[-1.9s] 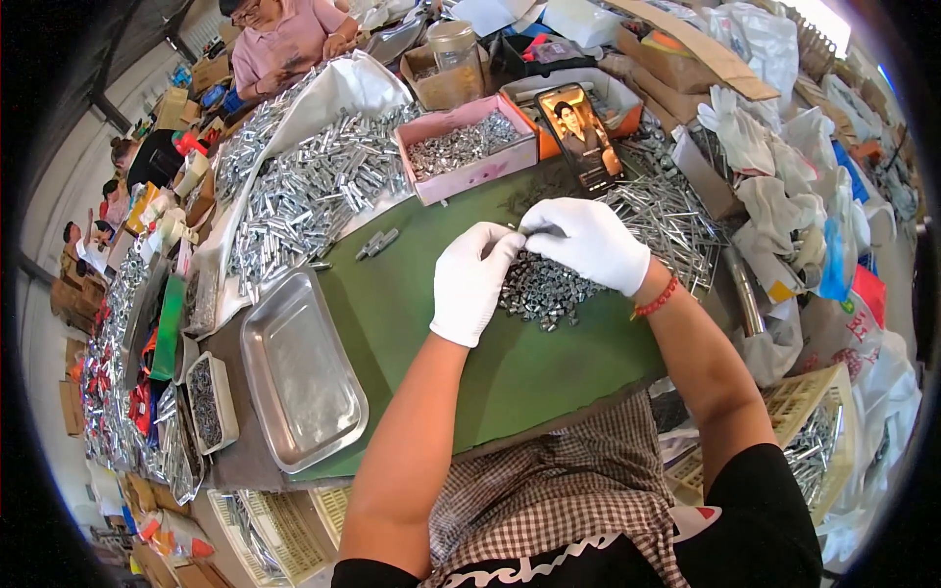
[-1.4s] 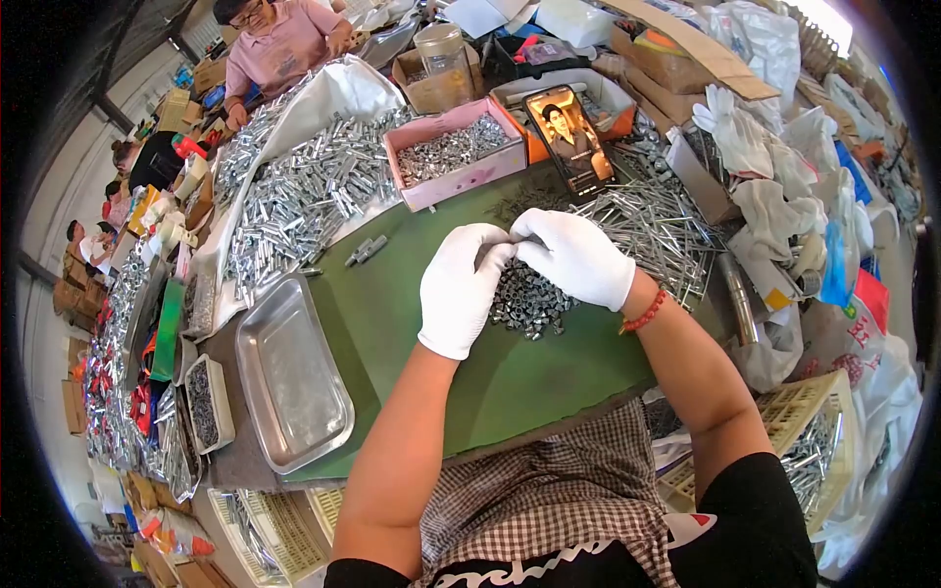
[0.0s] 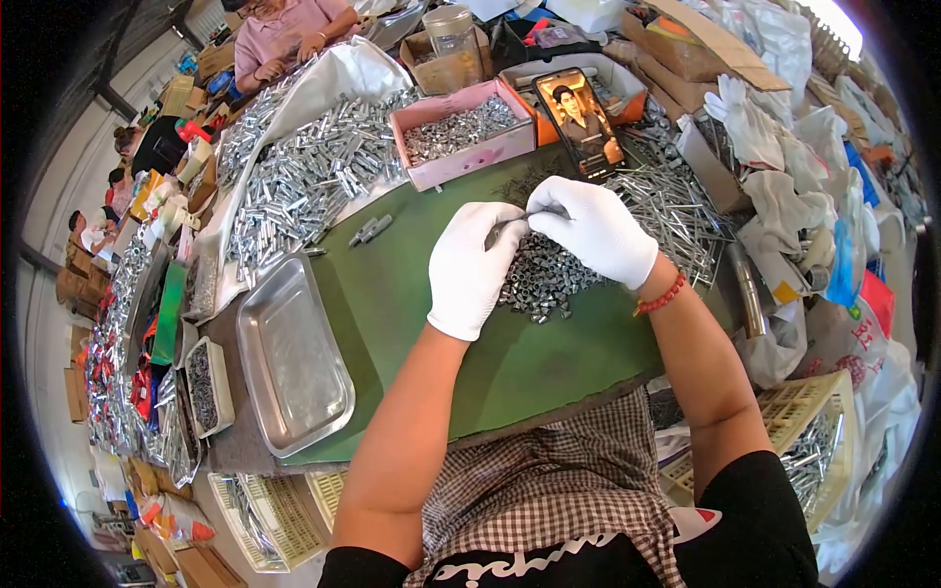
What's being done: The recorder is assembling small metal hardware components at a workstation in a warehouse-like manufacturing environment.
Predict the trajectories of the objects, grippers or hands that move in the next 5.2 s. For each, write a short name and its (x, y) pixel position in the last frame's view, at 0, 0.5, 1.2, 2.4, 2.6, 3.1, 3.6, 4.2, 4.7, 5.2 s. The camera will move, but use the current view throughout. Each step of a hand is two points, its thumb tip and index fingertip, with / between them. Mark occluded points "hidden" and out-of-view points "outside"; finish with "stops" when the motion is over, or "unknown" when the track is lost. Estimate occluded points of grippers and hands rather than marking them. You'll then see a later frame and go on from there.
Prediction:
left hand: (517, 230)/(513, 219) (519, 270)/(513, 266) (533, 246)/(529, 237) (539, 242)/(537, 224) (536, 250)/(535, 234) (491, 215)/(486, 209) (522, 232)/(521, 215) (518, 236)/(516, 228) (520, 282)/(521, 277) (466, 226)/(471, 223)
right hand: (537, 220)/(539, 210) (543, 229)/(542, 222) (543, 211)/(533, 208) (546, 191)/(524, 192) (542, 199)/(519, 198) (549, 202)/(544, 196) (536, 221)/(537, 222) (534, 226)/(537, 229) (587, 266)/(584, 262) (524, 178)/(524, 183)

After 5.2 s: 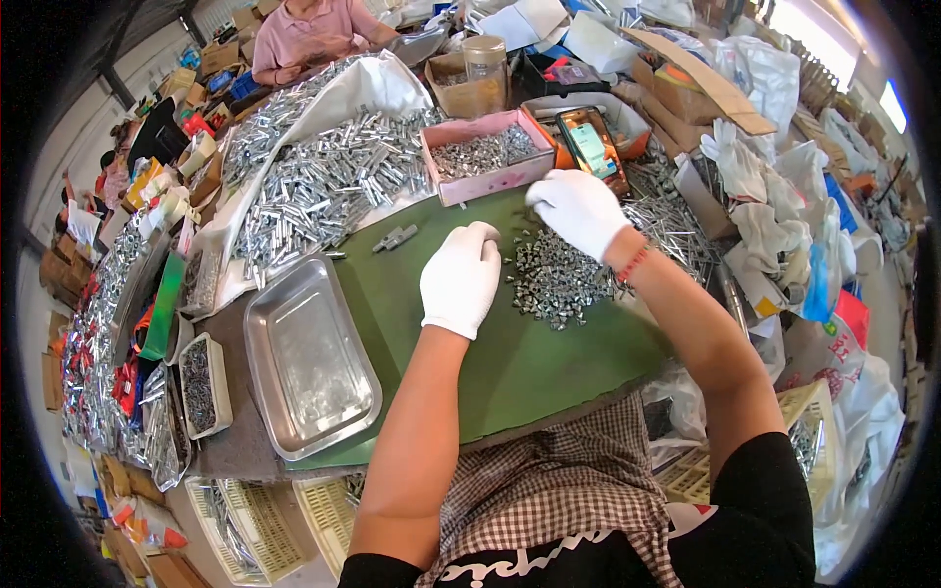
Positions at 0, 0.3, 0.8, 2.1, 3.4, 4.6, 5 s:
left hand: (488, 242)/(491, 241) (486, 242)/(487, 241) (525, 242)/(524, 229) (561, 304)/(558, 298) (530, 253)/(537, 241) (517, 265)/(515, 263) (516, 249)/(514, 240)
right hand: (540, 203)/(538, 208) (516, 209)/(519, 204) (537, 231)/(537, 227) (592, 302)/(591, 300) (552, 244)/(545, 223) (558, 210)/(568, 210) (549, 222)/(554, 217)

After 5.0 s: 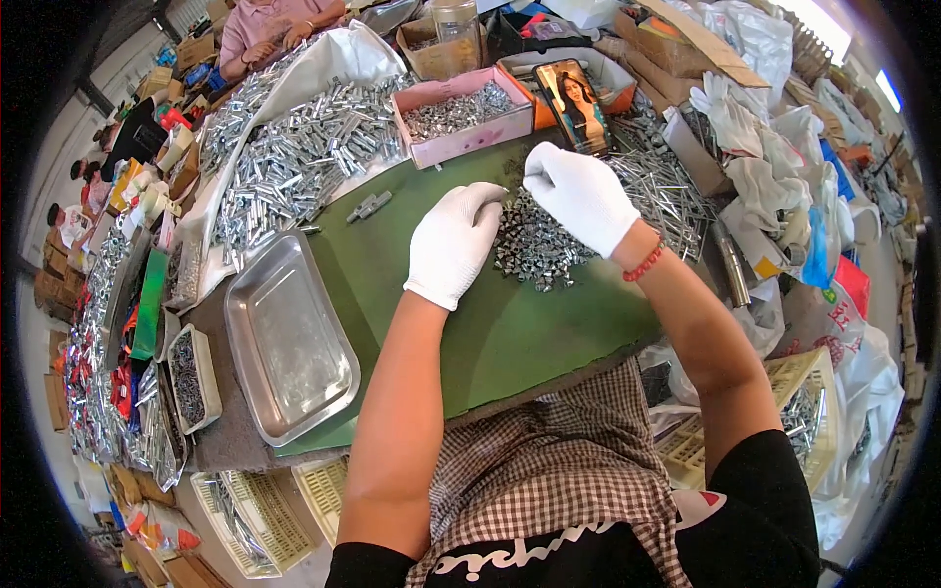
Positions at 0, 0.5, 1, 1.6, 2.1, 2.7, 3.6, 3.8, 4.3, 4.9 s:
left hand: (498, 207)/(497, 199) (492, 195)/(489, 191) (483, 191)/(480, 189) (480, 189)/(478, 188) (506, 197)/(505, 188) (506, 200)/(502, 205) (544, 238)/(543, 219) (541, 231)/(536, 220) (542, 236)/(535, 231) (498, 194)/(500, 197)
right hand: (532, 179)/(538, 174) (573, 198)/(568, 191) (571, 174)/(566, 180) (532, 171)/(534, 170) (525, 195)/(525, 188) (520, 199)/(522, 184) (559, 228)/(557, 219) (558, 226)/(558, 220) (591, 264)/(590, 257) (585, 258)/(590, 256)

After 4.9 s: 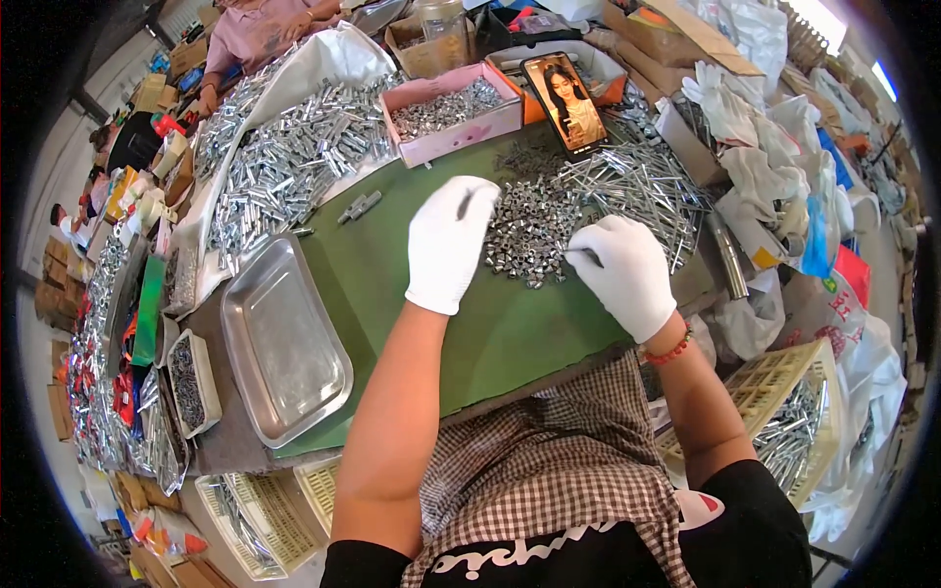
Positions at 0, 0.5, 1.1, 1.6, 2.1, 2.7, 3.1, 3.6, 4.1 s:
left hand: (486, 190)/(489, 193) (448, 181)/(451, 182) (456, 181)/(459, 185) (500, 196)/(502, 186) (516, 209)/(512, 209) (509, 268)/(504, 260) (515, 283)/(512, 278) (485, 216)/(478, 216) (462, 197)/(456, 202)
right hand: (577, 252)/(582, 250) (514, 152)/(513, 155) (505, 146)/(514, 140) (518, 194)/(511, 185) (532, 213)/(528, 206) (591, 258)/(596, 252) (600, 237)/(590, 223) (574, 209)/(573, 210) (495, 158)/(508, 155)

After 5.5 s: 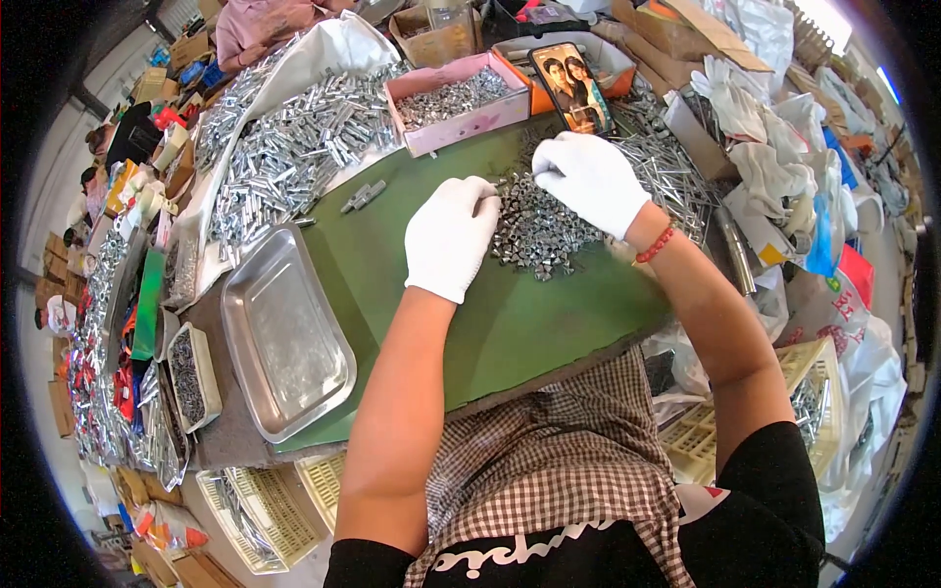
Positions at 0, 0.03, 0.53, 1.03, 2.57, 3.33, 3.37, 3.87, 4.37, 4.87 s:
left hand: (490, 198)/(487, 199) (491, 200)/(487, 199) (493, 202)/(496, 195) (473, 190)/(476, 182) (495, 190)/(495, 191) (525, 203)/(523, 189) (536, 207)/(534, 191) (527, 202)/(525, 197) (499, 245)/(498, 243) (507, 202)/(495, 213)
right hand: (540, 177)/(543, 173) (543, 179)/(545, 176) (539, 141)/(537, 144) (536, 121)/(531, 127) (530, 198)/(518, 178) (598, 240)/(595, 222) (598, 236)/(595, 218) (552, 194)/(547, 172) (597, 239)/(595, 232) (664, 247)/(667, 242)

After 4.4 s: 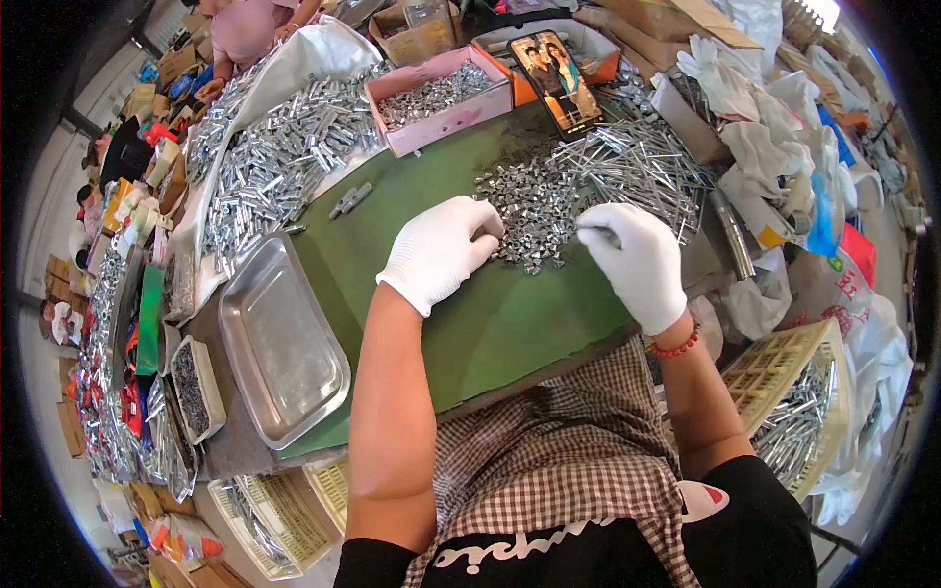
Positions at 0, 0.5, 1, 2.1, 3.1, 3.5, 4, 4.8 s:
rectangular steel tray: (284, 341) (284, 341) (284, 341) outside (301, 337) (293, 358) (292, 355) (306, 335)
left hand: (490, 240)/(489, 238) (495, 196)/(485, 208) (486, 331)/(473, 327) outside (350, 419)/(347, 410) (354, 432)/(342, 428) (351, 438)/(343, 433) (363, 418)/(350, 418)
right hand: (589, 230)/(587, 223) (660, 235)/(662, 229) (738, 297)/(737, 289) (552, 289)/(548, 282) (495, 283)/(488, 276) (309, 236)/(282, 229) (291, 223)/(283, 216) (319, 210)/(317, 203)

